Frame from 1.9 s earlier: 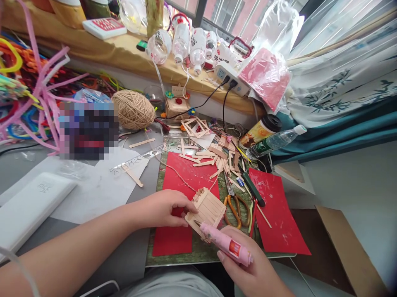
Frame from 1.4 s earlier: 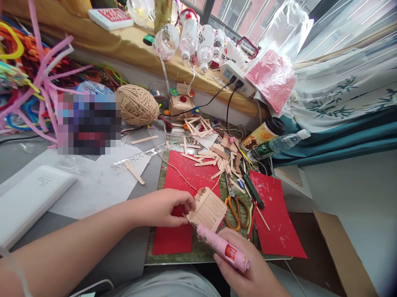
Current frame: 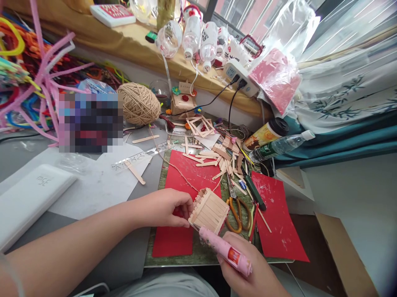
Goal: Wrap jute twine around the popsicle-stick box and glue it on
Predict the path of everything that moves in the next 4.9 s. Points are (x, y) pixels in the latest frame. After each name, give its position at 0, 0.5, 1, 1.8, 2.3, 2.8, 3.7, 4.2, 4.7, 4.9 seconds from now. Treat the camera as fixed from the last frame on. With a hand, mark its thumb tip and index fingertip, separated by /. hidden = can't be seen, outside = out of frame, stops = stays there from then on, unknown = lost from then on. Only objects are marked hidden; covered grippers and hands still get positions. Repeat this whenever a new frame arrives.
pink hot glue gun: (226, 252) (227, 248) (226, 250) (229, 244) (231, 240) (231, 238) (233, 235) (234, 235) (291, 214) (298, 214)
left hand: (188, 229)/(190, 218) (188, 229)/(190, 218) (188, 229)/(190, 218) (189, 229)/(190, 218) (189, 228)/(190, 218) (188, 228)/(191, 219) (188, 228)/(191, 217) (189, 227)/(191, 218) (188, 216)/(192, 208) (187, 209)/(192, 203)
right hand: (220, 256)/(228, 263) (221, 255)/(225, 261) (221, 255)/(229, 262) (221, 248)/(224, 255) (222, 244)/(223, 250) (224, 241)/(223, 247) (225, 238)/(226, 244) (224, 237)/(223, 241) (276, 215)/(273, 206) (286, 211)/(283, 210)

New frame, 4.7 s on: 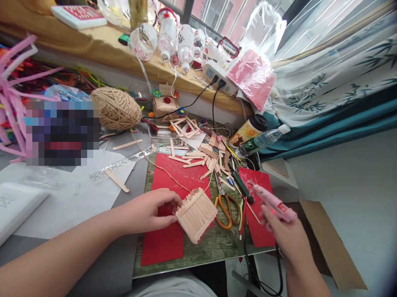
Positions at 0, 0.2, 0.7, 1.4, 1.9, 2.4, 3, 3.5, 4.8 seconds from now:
popsicle-stick box: (197, 214) (194, 216) (195, 225) (194, 224) (194, 224) (191, 225) stops
left hand: (175, 219)/(179, 211) (174, 212)/(179, 206) (176, 209)/(179, 204) (161, 177)/(159, 181) (167, 188)/(171, 188) (173, 197)/(175, 199) (176, 217)/(180, 210) (186, 215)/(184, 211) (184, 212)/(183, 211)
right hand: (260, 207)/(258, 198) (271, 202)/(269, 201) (274, 209)/(281, 205) (217, 160)/(218, 163) (240, 195)/(236, 194) (199, 215)/(198, 218) (195, 213)/(194, 218) stops

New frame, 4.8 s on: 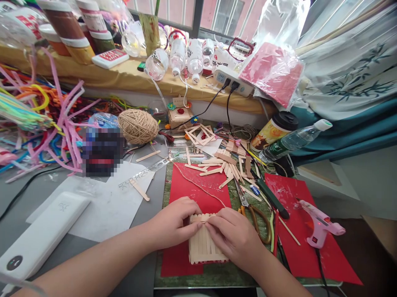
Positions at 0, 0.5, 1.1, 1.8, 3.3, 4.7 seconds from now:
popsicle-stick box: (205, 239) (205, 239) (206, 239) (212, 238) (228, 248) (212, 264)
left hand: (200, 225)/(199, 224) (194, 222)/(202, 222) (203, 222)/(201, 225) (204, 218)/(200, 222) (212, 265)/(228, 221) outside/(199, 228)
right hand: (210, 224)/(210, 230) (210, 224)/(211, 231) (211, 225)/(211, 229) (224, 221)/(223, 227) (240, 229)/(239, 231) (260, 235)/(251, 233)

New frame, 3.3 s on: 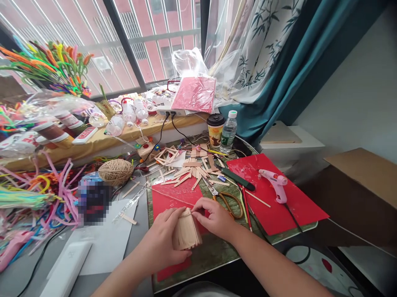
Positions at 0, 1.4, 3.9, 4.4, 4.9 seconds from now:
popsicle-stick box: (187, 230) (130, 261) hidden (62, 276) (62, 276)
ball of jute twine: (115, 172) (115, 172) (116, 177) (101, 173) (90, 183)
left hand: (185, 250)/(187, 211) (175, 278)/(160, 224) (116, 177)/(112, 166) (101, 180)/(83, 164) (54, 195)/(89, 177)

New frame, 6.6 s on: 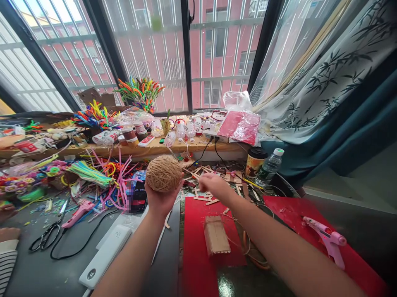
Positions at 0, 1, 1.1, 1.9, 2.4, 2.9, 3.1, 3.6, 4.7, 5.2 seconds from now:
ball of jute twine: (164, 174) (208, 216) (209, 216) (177, 204) (161, 195) (138, 197) (139, 197) (161, 203) (161, 228) (181, 265)
left hand: (149, 176)/(165, 167) (205, 241)/(200, 203) (207, 238)/(202, 202) (176, 213)/(166, 193) (151, 197)/(159, 190) (116, 203)/(140, 186) (118, 203)/(139, 187) (140, 200)/(165, 190) (155, 202)/(177, 201) (180, 227)/(195, 256)
right hand: (198, 180)/(202, 188) (195, 152)/(194, 160) (195, 152)/(194, 159) (201, 214)/(186, 187) (197, 190)/(203, 201) (278, 131)/(281, 139) (301, 120)/(299, 120) (183, 203)/(181, 200) (177, 169)/(176, 174) (178, 172)/(180, 173)

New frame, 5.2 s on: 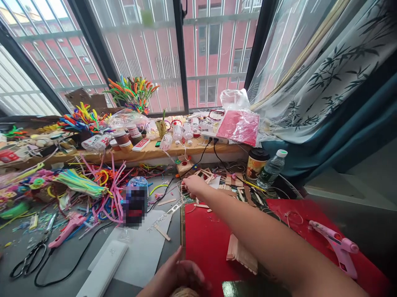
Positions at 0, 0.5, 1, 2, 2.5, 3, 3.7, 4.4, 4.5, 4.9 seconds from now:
popsicle-stick box: (242, 254) (242, 254) (242, 254) (242, 254) (242, 254) (242, 254) (245, 255) (204, 280) (209, 283) (208, 272)
ball of jute twine: (185, 293) (181, 256) (178, 226) (162, 221) (155, 188) (163, 177) stops
right hand: (177, 180)/(178, 181) (199, 157)/(201, 162) (251, 129)/(249, 145) (215, 209)/(212, 208) (221, 192)/(219, 190) (222, 183)/(221, 176) (262, 240)/(256, 234) (226, 275)/(211, 253) (226, 274)/(212, 259) (226, 263)/(222, 261)

